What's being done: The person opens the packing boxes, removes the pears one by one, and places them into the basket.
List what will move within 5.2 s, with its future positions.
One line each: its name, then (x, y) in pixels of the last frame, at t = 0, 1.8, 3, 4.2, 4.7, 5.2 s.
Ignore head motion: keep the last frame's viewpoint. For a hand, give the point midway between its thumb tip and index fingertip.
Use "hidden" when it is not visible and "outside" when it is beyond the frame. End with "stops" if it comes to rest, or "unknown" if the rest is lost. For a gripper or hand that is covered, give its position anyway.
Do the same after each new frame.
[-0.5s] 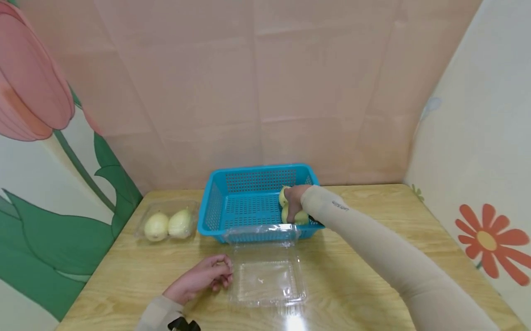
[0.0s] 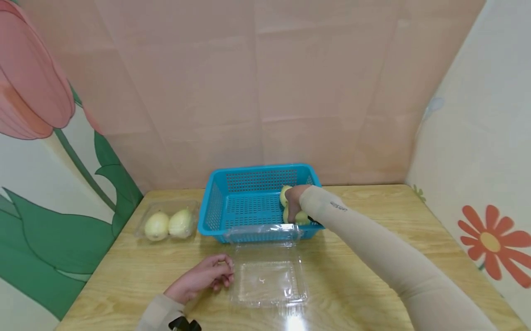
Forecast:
clear plastic clamshell box: (266, 269) (267, 269) (268, 269) (281, 272) (294, 270) (320, 266)
left hand: (242, 272) (244, 271) (244, 272) (243, 267) (204, 245) (177, 242)
right hand: (302, 216) (307, 209) (315, 262) (324, 268) (339, 268) (361, 262)

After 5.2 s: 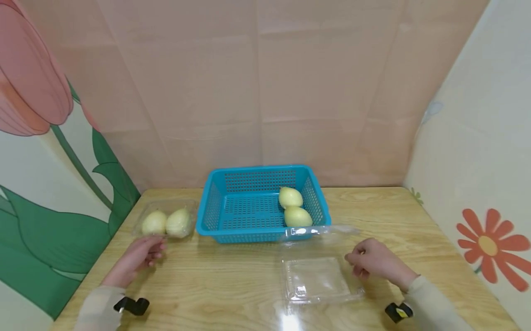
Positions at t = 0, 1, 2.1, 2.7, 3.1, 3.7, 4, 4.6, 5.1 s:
clear plastic clamshell box: (319, 268) (362, 250) (360, 227) stops
clear plastic clamshell box: (166, 221) (166, 221) (166, 222) (164, 228) (161, 237) (160, 250) (162, 259) (177, 274) (195, 275)
yellow pear: (178, 223) (178, 223) (178, 224) (176, 229) (174, 240) (172, 255) (174, 265) (189, 279) (209, 279)
yellow pear: (154, 224) (154, 224) (153, 228) (150, 235) (146, 243) (145, 254) (147, 261) (160, 275) (178, 279)
left hand: (174, 242) (145, 237) (141, 232) (135, 240) (136, 246) (136, 257) (136, 262) (149, 279) (168, 285)
right hand: (359, 264) (406, 248) (401, 218) (403, 215) (412, 211) (399, 214) (388, 227) (361, 256) (350, 264)

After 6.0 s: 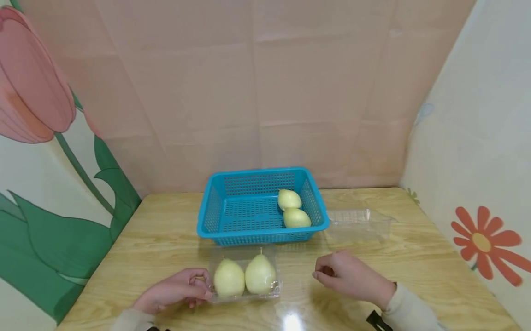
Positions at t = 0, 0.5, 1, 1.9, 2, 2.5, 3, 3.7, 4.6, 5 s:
clear plastic clamshell box: (245, 273) (266, 272) (273, 268) (274, 267) (275, 267) (275, 267) (275, 267) (267, 269) stops
yellow pear: (261, 274) (281, 272) (288, 265) (289, 265) (289, 265) (290, 265) (289, 265) (282, 263) (279, 270) (279, 270)
yellow pear: (229, 278) (251, 276) (257, 272) (258, 269) (258, 269) (259, 269) (257, 267) (252, 272) stops
left hand: (217, 293) (240, 292) (250, 289) (249, 288) (249, 288) (249, 290) (251, 288) (244, 286) stops
right hand: (325, 280) (299, 288) (272, 301) (255, 299) (255, 299) (257, 300) (256, 294) (280, 285) (287, 276) (289, 261)

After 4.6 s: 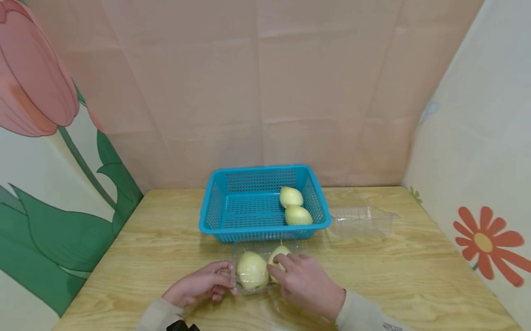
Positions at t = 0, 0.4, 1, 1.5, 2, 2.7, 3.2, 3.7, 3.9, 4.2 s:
clear plastic clamshell box: (266, 267) (267, 267) (267, 266) (267, 265) (267, 266) (264, 267) (263, 267) (259, 268) stops
yellow pear: (280, 262) (280, 262) (280, 262) (281, 269) (280, 270) (278, 272) (278, 271) (288, 272) (294, 270) (301, 266)
yellow pear: (252, 270) (252, 270) (252, 270) (252, 270) (252, 270) (250, 277) (249, 278) (247, 278) stops
left hand: (243, 283) (243, 284) (243, 281) (245, 266) (246, 266) (242, 268) (241, 269) (238, 270) (236, 270) (233, 269)
right hand: (288, 273) (291, 259) (292, 280) (289, 264) (286, 269) (284, 271) (283, 270) (293, 271) (299, 270) (306, 265)

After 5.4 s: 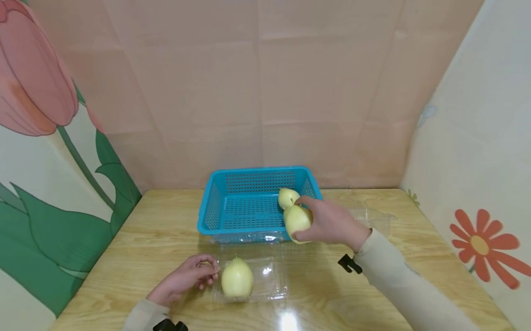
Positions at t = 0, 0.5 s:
yellow pear: (298, 223) (285, 203)
right hand: (304, 221) (290, 198)

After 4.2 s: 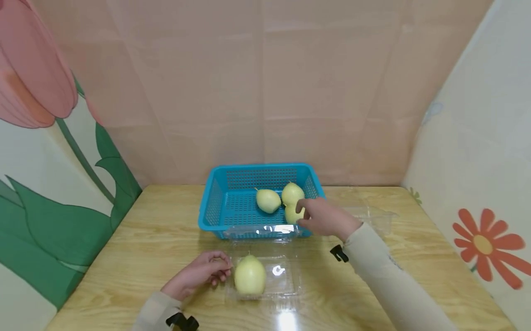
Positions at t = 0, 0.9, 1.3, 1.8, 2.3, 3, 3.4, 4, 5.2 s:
clear plastic clamshell box: (263, 266) (263, 265) (263, 265) (263, 264) (265, 264) (265, 264) (265, 264) (263, 263) (248, 267)
yellow pear: (250, 276) (250, 276) (250, 276) (248, 276) (249, 275) (248, 275) (250, 275) (260, 273) (298, 260)
left hand: (241, 267) (241, 267) (241, 267) (241, 267) (243, 268) (244, 269) (244, 269) (241, 269) (226, 269)
right hand: (307, 219) (298, 270) (272, 275) (258, 274) (256, 276) (257, 280) (258, 280) (268, 275) (309, 261)

